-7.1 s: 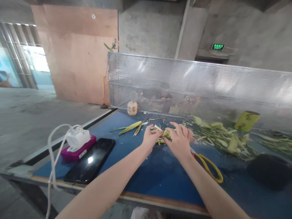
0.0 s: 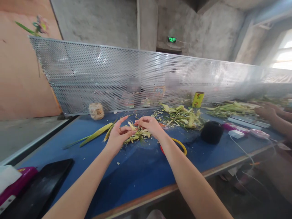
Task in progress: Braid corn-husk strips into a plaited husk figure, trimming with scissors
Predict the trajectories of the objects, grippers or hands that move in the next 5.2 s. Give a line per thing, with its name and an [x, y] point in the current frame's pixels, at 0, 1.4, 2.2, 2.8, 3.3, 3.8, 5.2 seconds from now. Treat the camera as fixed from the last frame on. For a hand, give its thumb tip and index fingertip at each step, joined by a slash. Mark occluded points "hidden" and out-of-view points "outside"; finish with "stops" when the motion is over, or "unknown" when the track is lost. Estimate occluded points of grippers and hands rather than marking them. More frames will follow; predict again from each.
plaited corn-husk figure: [135, 130] [134, 130] [128, 128] [124, 125] [125, 126] [123, 126] [125, 125]
left hand: [135, 131]/[128, 116] [133, 130]/[118, 116] [128, 125]/[115, 115] [123, 122]/[111, 117] [124, 124]/[113, 118] [123, 123]/[112, 118] [124, 123]/[111, 115]
right hand: [135, 121]/[136, 125] [137, 118]/[137, 122] [130, 133]/[130, 136] [127, 141]/[117, 137] [127, 136]/[124, 137] [124, 135]/[122, 142] [126, 132]/[127, 140]

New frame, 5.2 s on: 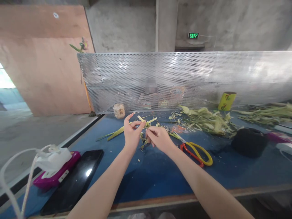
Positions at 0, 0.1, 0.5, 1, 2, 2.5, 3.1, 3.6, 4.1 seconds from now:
plaited corn-husk figure: [146, 124] [147, 125] [151, 126] [156, 129] [163, 136] [163, 137] [160, 133] [160, 132] [156, 132]
left hand: [145, 123]/[134, 114] [146, 123]/[135, 114] [150, 125]/[140, 115] [155, 131]/[143, 110] [157, 137]/[167, 125] [155, 137]/[168, 128] [155, 137]/[174, 136] [158, 135]/[159, 118] [156, 129]/[146, 117]
right hand: [147, 131]/[148, 139] [151, 127]/[152, 135] [159, 120]/[160, 128] [158, 122]/[161, 129] [157, 129]/[157, 134] [159, 130]/[161, 136] [158, 130]/[159, 136] [157, 127]/[159, 134] [160, 119]/[157, 122]

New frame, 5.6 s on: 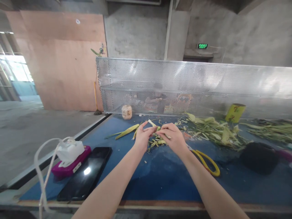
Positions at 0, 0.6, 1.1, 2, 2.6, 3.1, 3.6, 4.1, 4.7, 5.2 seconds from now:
left hand: [157, 127]/[148, 122] [158, 128]/[149, 123] [157, 125]/[148, 122] [157, 124]/[147, 115] [155, 126]/[153, 124] [157, 127]/[156, 126] [155, 125]/[149, 120] [154, 123]/[147, 120] [157, 125]/[150, 121] [160, 129]/[154, 121]
right hand: [159, 134]/[157, 134] [157, 136]/[154, 137] [158, 134]/[154, 135] [162, 129]/[158, 129] [164, 128]/[160, 127] [166, 125]/[164, 128] [165, 127]/[162, 127] [164, 131]/[162, 122] [167, 130]/[162, 122] [167, 132]/[160, 129]

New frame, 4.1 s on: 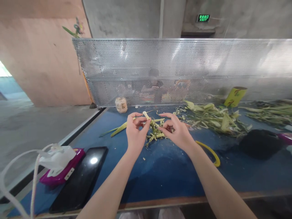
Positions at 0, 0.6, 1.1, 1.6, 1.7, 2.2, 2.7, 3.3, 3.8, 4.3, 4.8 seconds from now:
plaited corn-husk figure: [151, 122] [153, 123] [158, 129] [158, 132] [158, 132] [157, 132] [158, 132] [160, 131] [158, 131] [157, 133] [158, 134]
left hand: [150, 120]/[141, 117] [153, 122]/[145, 117] [157, 126]/[150, 117] [159, 129]/[152, 117] [158, 129]/[153, 118] [158, 129]/[153, 118] [158, 129]/[152, 117] [159, 128]/[149, 112] [159, 131]/[152, 116] [155, 131]/[151, 118] [156, 134]/[159, 125]
right hand: [161, 128]/[159, 117] [166, 127]/[159, 118] [165, 129]/[157, 126] [166, 132]/[156, 130] [166, 132]/[156, 130] [163, 130]/[157, 130] [163, 125]/[160, 125] [162, 123]/[160, 123] [160, 124]/[159, 124] [157, 126]/[157, 127] [157, 127]/[157, 130]

